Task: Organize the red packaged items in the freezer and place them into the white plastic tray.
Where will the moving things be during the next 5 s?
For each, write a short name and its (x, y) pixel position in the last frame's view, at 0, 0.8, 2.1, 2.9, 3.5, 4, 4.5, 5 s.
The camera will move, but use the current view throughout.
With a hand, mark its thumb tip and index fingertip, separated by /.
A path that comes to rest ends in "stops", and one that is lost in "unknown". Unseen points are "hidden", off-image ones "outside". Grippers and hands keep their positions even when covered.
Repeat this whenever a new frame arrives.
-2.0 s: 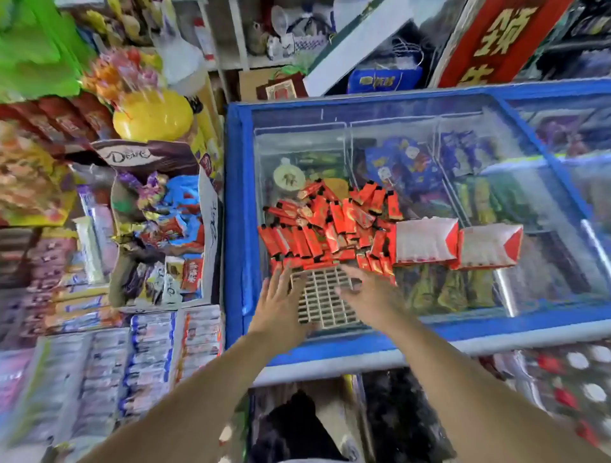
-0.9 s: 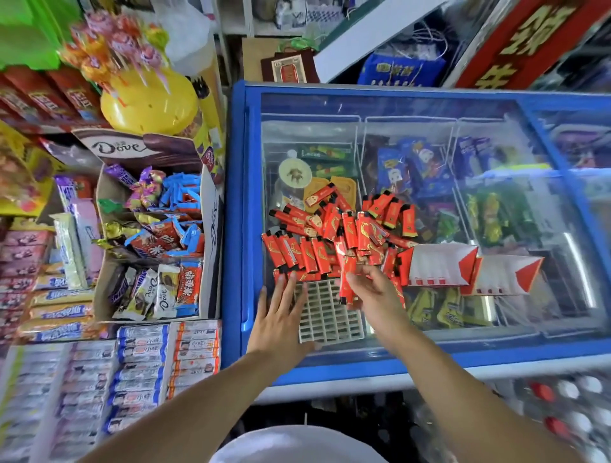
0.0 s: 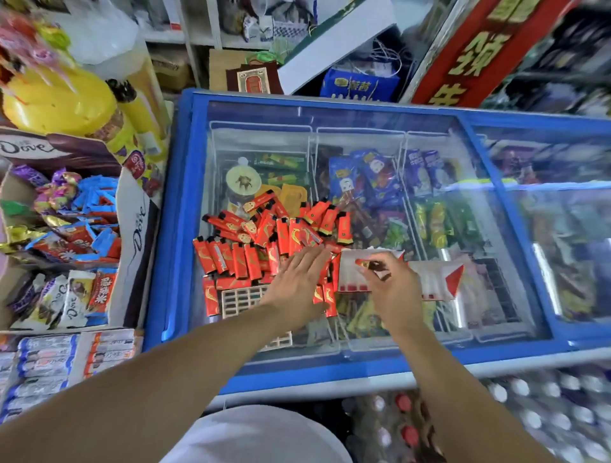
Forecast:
red lighter: (368, 264) (339, 265) (332, 263) stops
red lighter: (211, 296) (211, 296) (211, 296) (190, 301) (249, 304) (327, 279) (326, 272) (325, 269)
left hand: (331, 301)/(328, 241) (319, 295)/(331, 243) (239, 352)/(229, 301) (209, 362)/(184, 324) (243, 368)/(233, 302) (293, 336)/(304, 287) (300, 321)/(320, 288) (298, 331)/(320, 290)
right hand: (360, 268)/(366, 261) (341, 271)/(341, 258) (277, 305)/(282, 288) (189, 311)/(201, 316) (241, 310)/(250, 300) (332, 284)/(340, 279) (328, 276)/(330, 266) (325, 270)/(326, 261)

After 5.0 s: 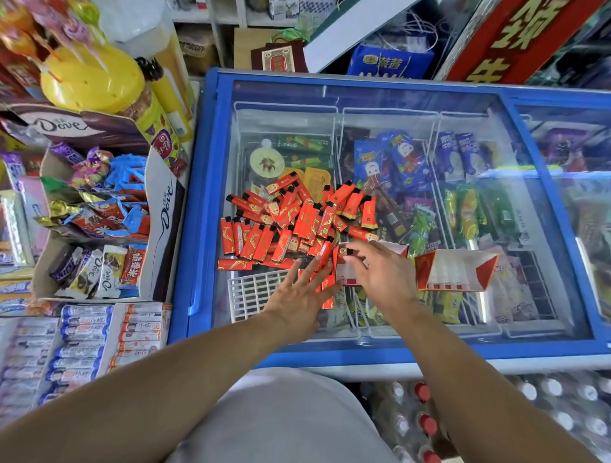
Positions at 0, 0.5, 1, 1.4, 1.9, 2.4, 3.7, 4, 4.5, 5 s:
red lighter: hidden (308, 220) (305, 218) (313, 215) (359, 231) (353, 242) (345, 246) (345, 246) (345, 246) hidden
red lighter: (368, 212) (368, 212) (368, 212) (368, 212) (368, 212) (368, 212) (369, 211) (368, 213) (387, 213) (459, 242)
left hand: (319, 315)/(341, 275) (314, 320)/(335, 275) (278, 317)/(281, 271) (279, 318)/(282, 273) (328, 317)/(344, 272) (323, 318)/(343, 274) (313, 321)/(339, 282) (294, 324)/(314, 283) (320, 307)/(335, 271) (345, 305)/(361, 263)
right hand: (348, 255)/(349, 245) (348, 254)/(349, 242) (296, 219)/(318, 191) (308, 206)/(317, 193) (358, 234)/(362, 225) (354, 236)/(355, 225) (369, 211)/(378, 198) (356, 215)/(370, 211) (379, 222)/(386, 209) (451, 253)/(455, 243)

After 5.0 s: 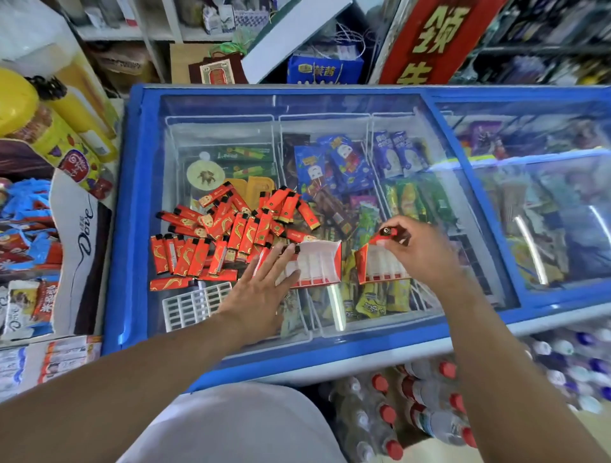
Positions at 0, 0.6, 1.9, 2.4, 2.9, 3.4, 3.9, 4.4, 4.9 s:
white plastic grid tray: (199, 316) (199, 316) (199, 316) (199, 316) (199, 316) (199, 316) (179, 341) (178, 334) (178, 340)
red and white display box: (309, 263) (309, 263) (309, 263) (309, 263) (309, 263) (309, 263) (284, 266) (282, 269) (279, 269)
red and white display box: (390, 261) (390, 261) (390, 261) (390, 261) (390, 261) (367, 259) (345, 254) stops
red lighter: (386, 233) (378, 250) (375, 241) (374, 244) (373, 245) (349, 240) (325, 237) (340, 241) (335, 242)
left hand: (286, 309)/(298, 264) (281, 319)/(291, 286) (282, 320)/(291, 284) (282, 320)/(290, 287) (283, 322)/(290, 286) (275, 313)/(281, 272) (261, 312)/(265, 273) (306, 315)/(327, 275) (304, 316)/(329, 287)
right hand: (377, 244)/(380, 234) (371, 256)/(371, 244) (370, 246)/(377, 236) (371, 248)/(376, 236) (371, 247)/(377, 242) (347, 244)/(344, 239) (321, 243)/(318, 231) (339, 245)/(339, 236) (339, 244)/(336, 234)

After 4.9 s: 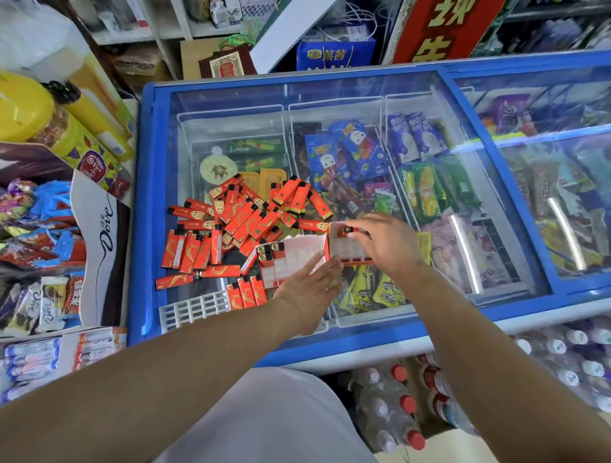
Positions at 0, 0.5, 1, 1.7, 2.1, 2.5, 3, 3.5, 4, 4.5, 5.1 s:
red lighter: (265, 257) (265, 257) (265, 257) hidden hidden hidden hidden hidden (262, 255) (267, 240) (344, 228)
red lighter: (263, 250) (263, 250) (263, 250) (282, 247) (282, 245) (278, 237) (340, 230) (333, 224) (330, 229) stops
red lighter: (347, 230) (343, 225) (325, 225) hidden hidden hidden hidden hidden hidden hidden hidden
left hand: (319, 306)/(343, 277) (320, 313)/(339, 285) (256, 286)/(247, 237) (270, 294)/(260, 235) (269, 293)/(261, 236) (267, 293)/(259, 236) (270, 298)/(264, 236) (269, 296)/(266, 235) (269, 283)/(251, 233) (269, 286)/(252, 229) (273, 300)/(265, 236)
right hand: (352, 233)/(348, 223) (344, 226)/(344, 218) (323, 231)/(316, 220) (294, 247)/(290, 239) (288, 258)/(287, 239) (277, 234)/(282, 225) (341, 237)/(338, 229) (337, 231)/(332, 215) (261, 263)/(259, 242) (278, 234)/(283, 224) (348, 232)/(346, 225)

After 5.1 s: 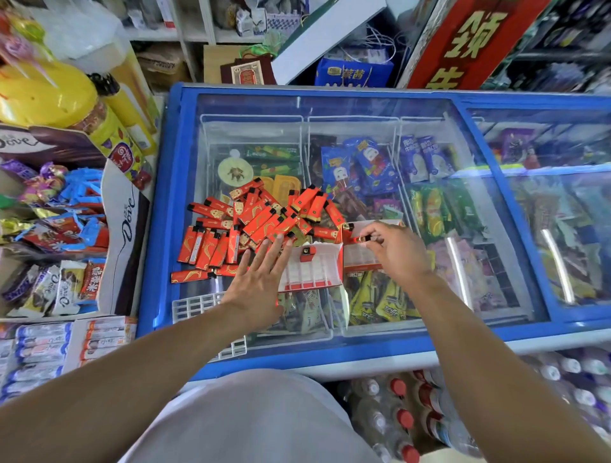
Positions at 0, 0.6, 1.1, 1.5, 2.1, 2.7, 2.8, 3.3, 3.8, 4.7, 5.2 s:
white plastic grid tray: (209, 327) (209, 327) (209, 327) (209, 327) (209, 327) (209, 327) (207, 328) (206, 318) (206, 317) (212, 312) (212, 312)
red lighter: hidden (281, 254) (281, 253) (355, 232) (377, 242) stops
red lighter: hidden hidden hidden hidden hidden (247, 305) (247, 305) (247, 305) (246, 313) (284, 277) (360, 257)
left hand: (285, 303)/(285, 240) (284, 292)/(268, 234) (289, 284)/(267, 240) (295, 290)/(272, 242) (287, 296)/(287, 239) (263, 332)/(245, 263) (254, 345)/(237, 272) (248, 339)/(222, 276) (230, 347)/(212, 289) (259, 327)/(246, 270) (280, 327)/(290, 281)
right hand: (364, 244)/(362, 236) (324, 248)/(328, 235) (282, 257)/(275, 240) (358, 238)/(363, 223) (377, 249)/(379, 236) (299, 263)/(297, 241) (282, 265)/(279, 237) (251, 312)/(247, 266) (251, 327)/(244, 294) (280, 280)/(285, 270) (367, 263)/(364, 252)

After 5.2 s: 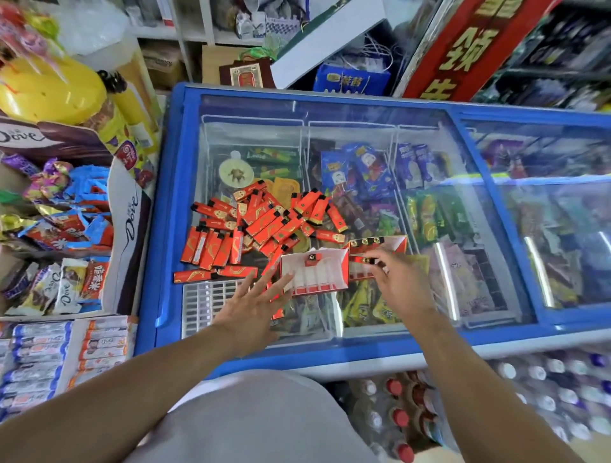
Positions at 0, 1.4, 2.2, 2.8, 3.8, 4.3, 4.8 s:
red lighter: (237, 245) (237, 245) (230, 266) (214, 269) hidden hidden hidden
red lighter: hidden hidden hidden (226, 241) (224, 236) (248, 244) (380, 256)
left hand: (284, 328)/(294, 282) (254, 329)/(253, 281) (221, 343)/(210, 294) (200, 365)/(191, 311) (169, 359)/(198, 307) (205, 359)/(204, 315) (240, 322)/(243, 288)
right hand: (369, 266)/(367, 255) (330, 234)/(325, 232) (207, 279)/(217, 263) (192, 275)/(196, 259) (220, 240)/(234, 223) (251, 238)/(259, 224) (379, 263)/(378, 252)

